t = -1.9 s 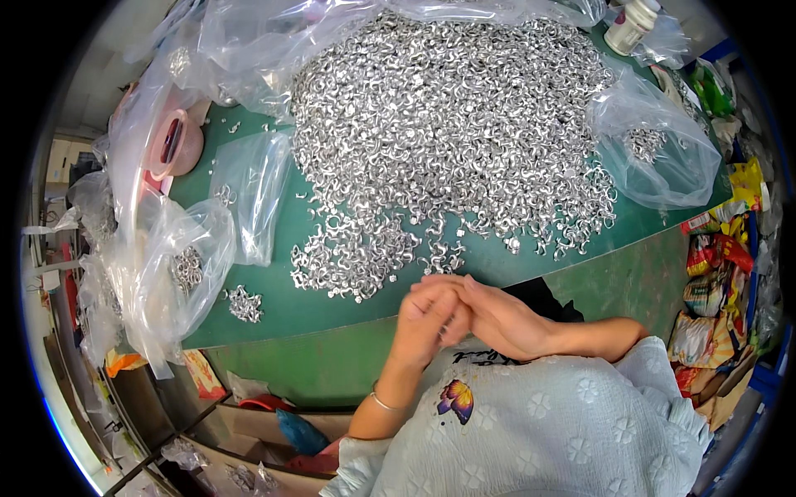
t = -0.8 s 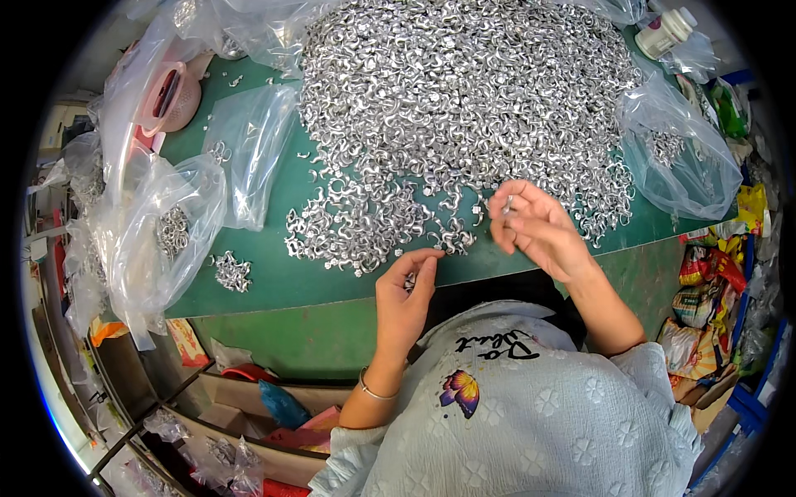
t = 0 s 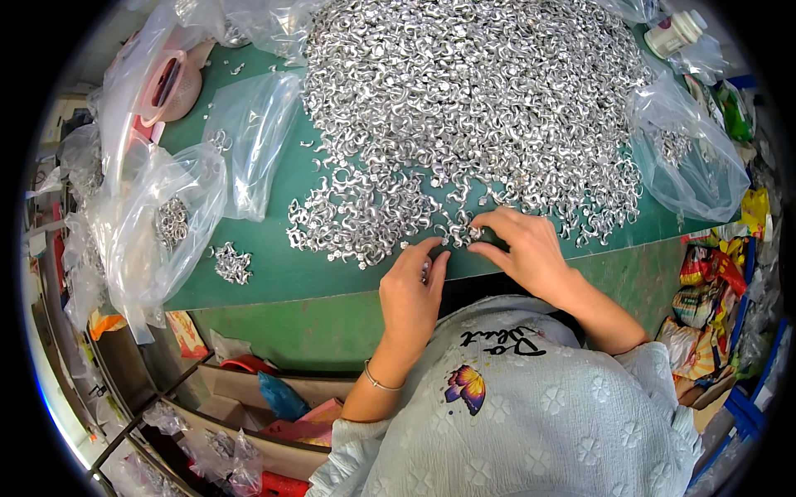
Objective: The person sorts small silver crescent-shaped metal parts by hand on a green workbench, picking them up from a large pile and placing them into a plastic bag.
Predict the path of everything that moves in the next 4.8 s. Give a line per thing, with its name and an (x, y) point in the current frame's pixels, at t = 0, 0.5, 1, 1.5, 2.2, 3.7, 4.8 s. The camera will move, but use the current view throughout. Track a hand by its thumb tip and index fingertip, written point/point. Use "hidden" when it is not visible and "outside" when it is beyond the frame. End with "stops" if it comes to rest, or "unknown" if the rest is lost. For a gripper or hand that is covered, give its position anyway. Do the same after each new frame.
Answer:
handful of silver crescent-shaped metal parts: (425, 267) (426, 269) (412, 265) (398, 260) (412, 262) hidden (403, 269)
small bunch of silver metal parts: (475, 232) hidden hidden hidden (500, 199) hidden (487, 211)
left hand: (443, 255)/(437, 240) (444, 255)/(437, 241) (450, 254)/(443, 237) (411, 242)/(402, 226) (426, 243)/(415, 224) (413, 246)/(411, 237) (414, 250)/(410, 237)
right hand: (479, 239)/(484, 229) (479, 239)/(481, 224) (470, 226)/(470, 218) (460, 251)/(461, 236) (480, 199)/(479, 205) (472, 200)/(468, 201) (471, 216)/(484, 207)

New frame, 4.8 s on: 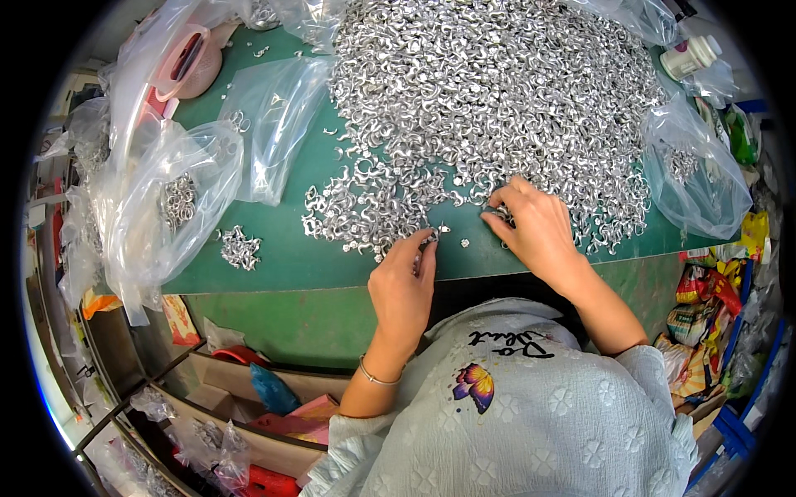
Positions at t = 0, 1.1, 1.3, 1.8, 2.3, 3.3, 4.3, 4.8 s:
handful of silver crescent-shaped metal parts: (418, 265) (415, 266) (414, 267) (448, 283) (455, 294) (450, 287) (452, 296) hidden
small bunch of silver metal parts: (504, 214) (487, 222) (484, 224) hidden hidden hidden hidden hidden
left hand: (430, 246)/(427, 233) (427, 253)/(422, 243) (429, 253)/(421, 241) (431, 240)/(458, 240) (456, 256)/(477, 265) (443, 245)/(474, 258) (463, 261)/(482, 257) unknown
right hand: (488, 218)/(502, 209) (445, 243)/(443, 227) (459, 234)/(457, 226) (460, 229)/(445, 251) (442, 220)/(424, 206) (449, 206)/(444, 196) (450, 192)/(446, 187) (446, 194)/(449, 191)

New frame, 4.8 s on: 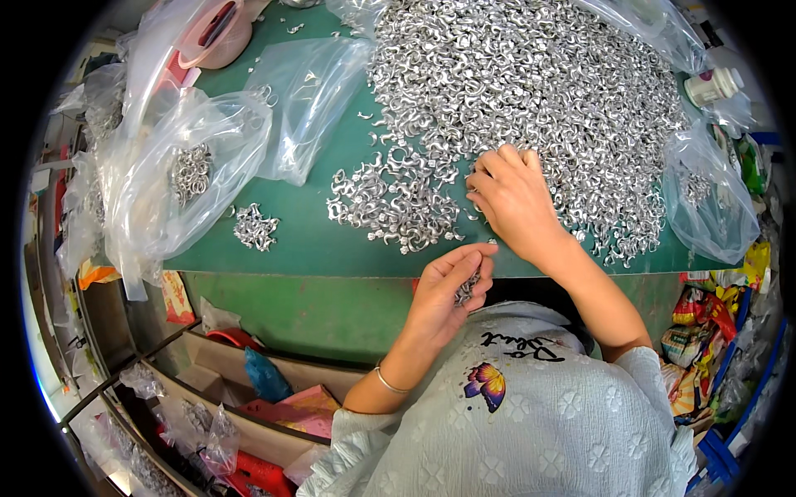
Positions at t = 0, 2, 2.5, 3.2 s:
right hand: (476, 192)/(479, 189) (475, 174)/(487, 167) (463, 198)/(453, 186) (459, 198)/(468, 191)

